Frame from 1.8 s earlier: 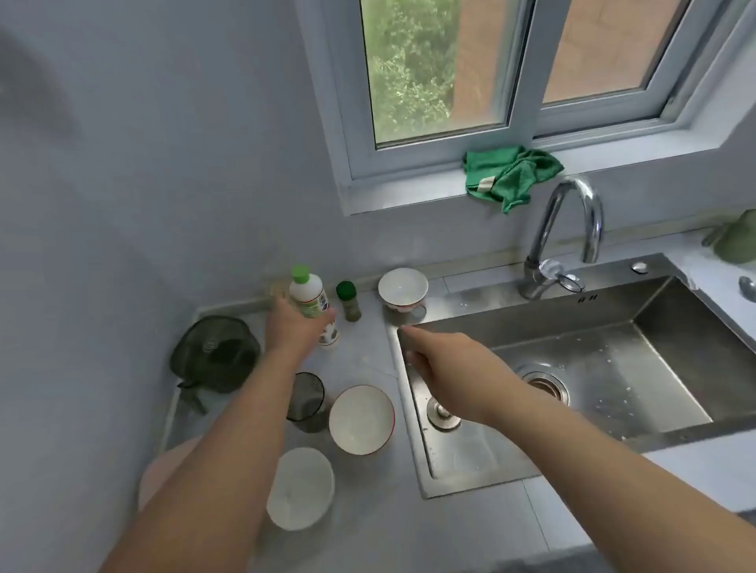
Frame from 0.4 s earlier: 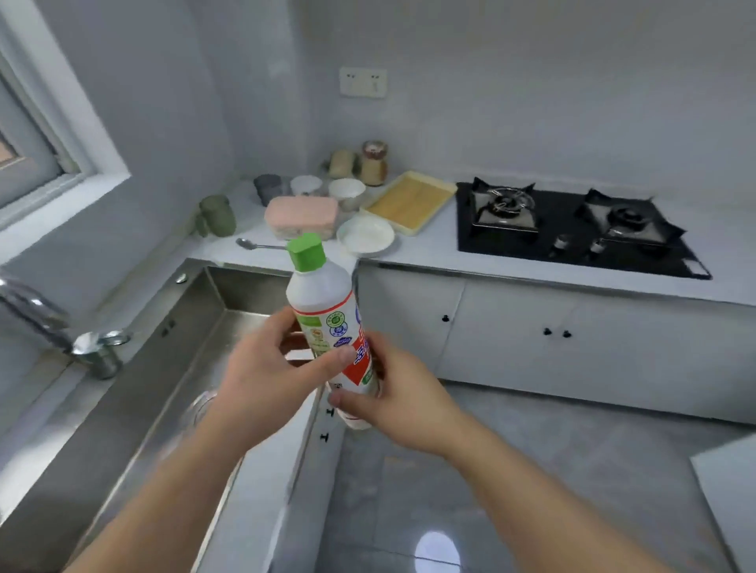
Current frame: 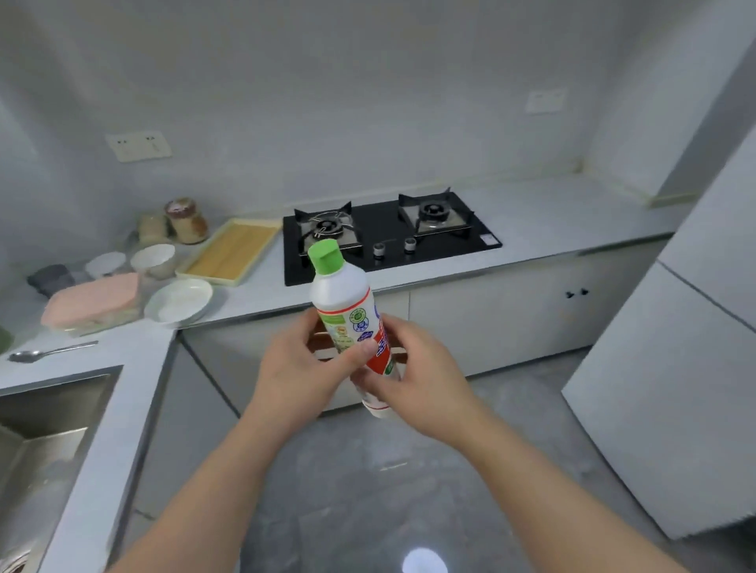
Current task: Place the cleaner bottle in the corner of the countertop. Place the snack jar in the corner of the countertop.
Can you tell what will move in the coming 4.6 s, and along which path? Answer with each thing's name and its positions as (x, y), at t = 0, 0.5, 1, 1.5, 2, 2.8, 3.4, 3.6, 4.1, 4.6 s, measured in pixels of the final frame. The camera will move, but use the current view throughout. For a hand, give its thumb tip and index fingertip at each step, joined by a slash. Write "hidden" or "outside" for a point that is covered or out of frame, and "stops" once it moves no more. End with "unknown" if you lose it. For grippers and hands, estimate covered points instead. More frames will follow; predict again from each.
white cleaner bottle with green cap: (353, 328) (527, 245) (603, 201) (643, 163) (641, 161) (660, 174) (661, 173) (662, 174) (662, 174) hidden
left hand: (375, 346)/(357, 318) (543, 250)/(528, 233) (612, 197)/(608, 188) (650, 159)/(642, 150) (638, 157)/(645, 153) (652, 170)/(658, 168) (642, 174)/(644, 171) (635, 168)/(634, 170) (607, 139)/(606, 142) (505, 153)/(499, 155)
right hand: (350, 370)/(355, 322) (527, 259)/(533, 238) (606, 207)/(613, 194) (650, 162)/(653, 153) (644, 162)/(648, 160) (662, 174)/(663, 174) (662, 173)/(665, 178) (672, 162)/(672, 170) (642, 137)/(637, 143) (540, 140)/(548, 147)

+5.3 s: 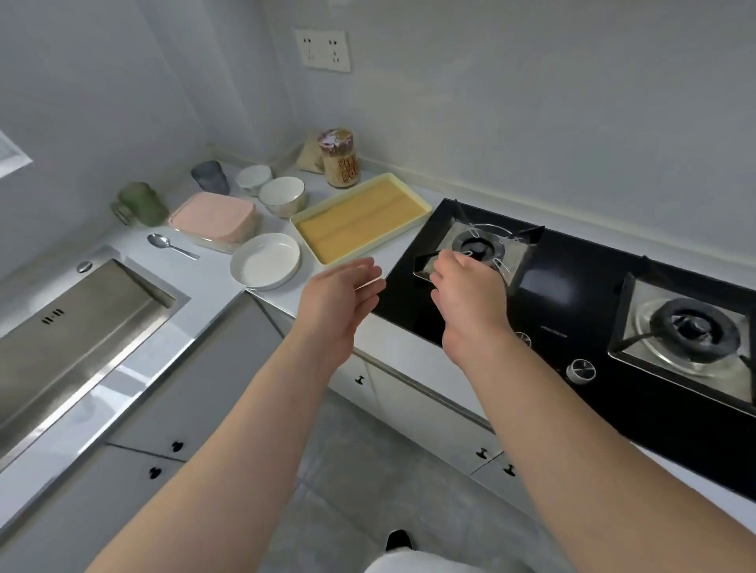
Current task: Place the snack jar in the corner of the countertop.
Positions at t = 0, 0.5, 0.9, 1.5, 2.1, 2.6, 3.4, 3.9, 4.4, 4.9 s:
snack jar with cartoon lid: (339, 158) (339, 158) (339, 158) (341, 161) (338, 137) (385, 167) (580, 546) outside outside outside
left hand: (367, 274)/(374, 265) (313, 186)/(320, 177) (322, 146)/(323, 138) (345, 151)/(339, 123) (336, 127)/(349, 94) (347, 141)/(405, 101) outside outside unknown
right hand: (440, 258)/(434, 255) (372, 177)/(362, 191) (360, 152)/(352, 156) (345, 142)/(335, 146) (352, 155)/(347, 168) (398, 171)/(383, 162) outside/(595, 521) outside outside outside

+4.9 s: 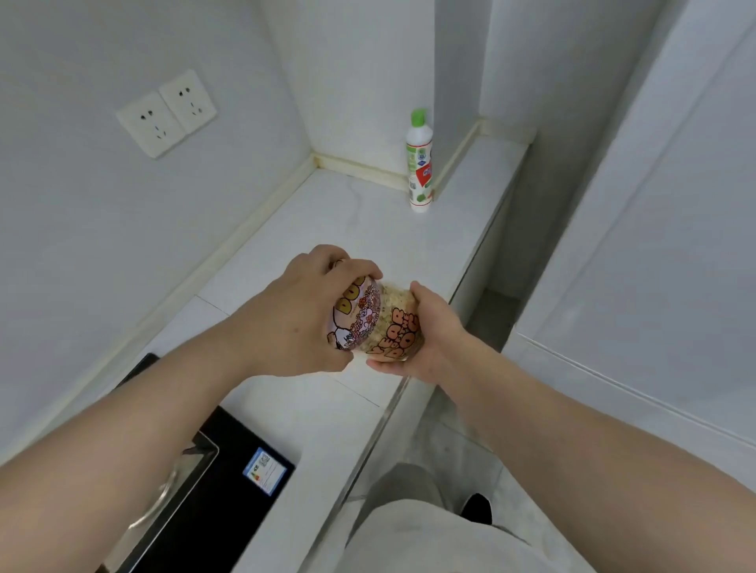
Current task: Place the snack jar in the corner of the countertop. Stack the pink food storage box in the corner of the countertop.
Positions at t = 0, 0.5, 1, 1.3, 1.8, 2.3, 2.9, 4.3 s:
snack jar with cartoon lid: (377, 319) (365, 231) (372, 193) (371, 187) (373, 182) (383, 163) (377, 158) hidden
left hand: (347, 357)/(380, 275) (341, 252)/(371, 202) (366, 205)/(383, 167) (371, 200)/(387, 166) (371, 196)/(387, 159) (382, 179)/(385, 140) (364, 197)/(348, 185) unknown
right hand: (409, 289)/(385, 309) (394, 223)/(376, 237) (385, 220)/(381, 224) (380, 212)/(375, 212) (379, 218)/(376, 207) (379, 211)/(381, 203) (394, 213)/(387, 214) outside

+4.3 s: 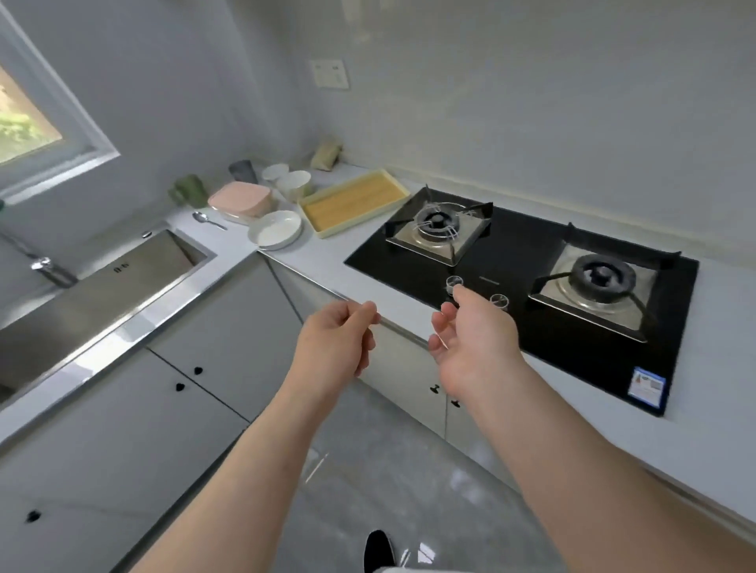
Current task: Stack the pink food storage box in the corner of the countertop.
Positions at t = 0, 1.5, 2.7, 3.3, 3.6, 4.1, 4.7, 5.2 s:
food storage box with pink lid: (241, 201) (241, 201) (232, 194) (219, 176) (201, 146) (234, 141) (388, 212) (592, 371)
left hand: (370, 304)/(381, 325) (81, 229)/(94, 234) (209, 184)/(206, 194) (192, 163)/(191, 164) (171, 125)/(167, 122) (198, 117)/(196, 104) (364, 162)/(382, 168) (628, 252)/(640, 288)
right hand: (452, 292)/(450, 301) (130, 213)/(129, 212) (240, 187)/(245, 188) (233, 185)/(231, 185) (223, 156)/(224, 163) (256, 155)/(274, 164) (395, 238)/(423, 218) (635, 425)/(627, 414)

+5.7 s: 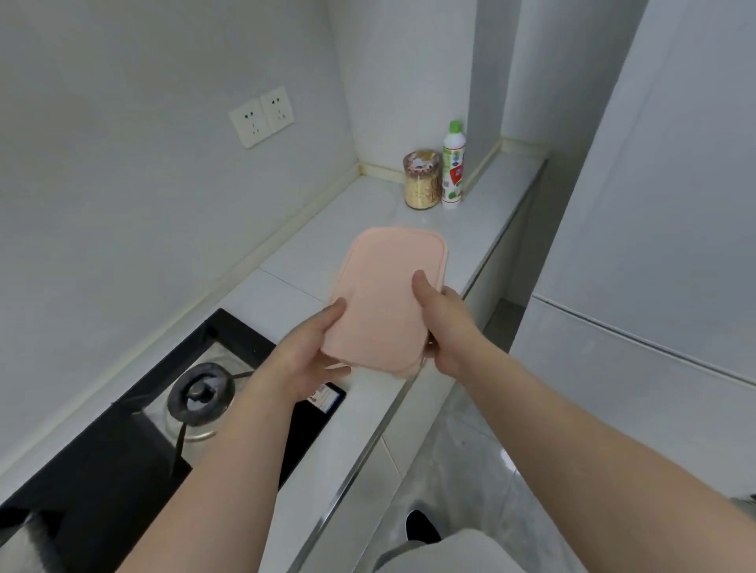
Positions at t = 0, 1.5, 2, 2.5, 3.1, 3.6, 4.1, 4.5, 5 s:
food storage box with pink lid: (385, 299) (330, 223) (317, 216) stops
left hand: (347, 302)/(358, 314) (316, 239)/(317, 234) (306, 230)/(302, 225) (293, 255)/(296, 257) (138, 566)/(145, 547) unknown
right hand: (415, 270)/(414, 289) (349, 208)/(359, 211) (337, 203)/(348, 207) (325, 236)/(324, 243) (173, 443)/(186, 457) outside unknown

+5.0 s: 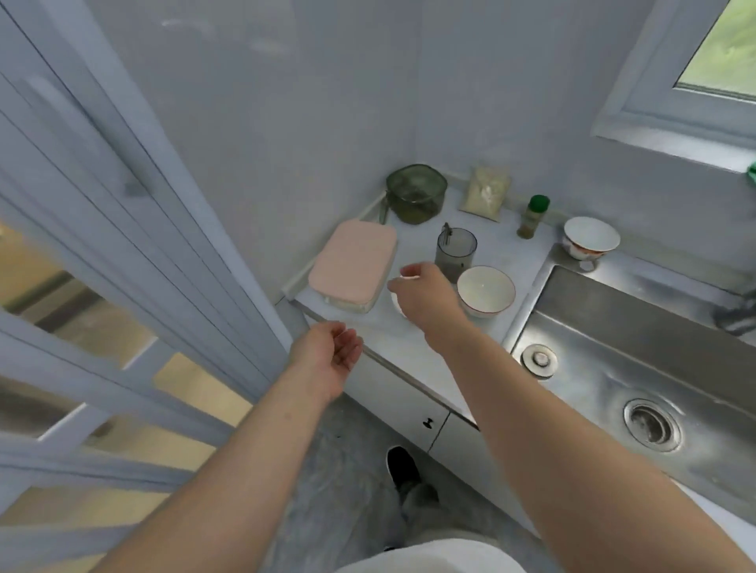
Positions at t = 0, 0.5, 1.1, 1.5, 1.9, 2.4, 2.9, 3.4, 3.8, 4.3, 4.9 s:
food storage box with pink lid: (353, 263) (348, 261) (332, 252) (344, 252) (492, 379) hidden hidden hidden hidden hidden hidden
left hand: (342, 330)/(349, 331) (333, 269)/(334, 285) (305, 263)/(316, 287) (317, 286)/(333, 292) (440, 399)/(465, 432) outside unknown
right hand: (392, 279)/(400, 271) (368, 224)/(376, 216) (341, 194)/(351, 189) (340, 189)/(346, 172) (534, 350)/(558, 312) unknown

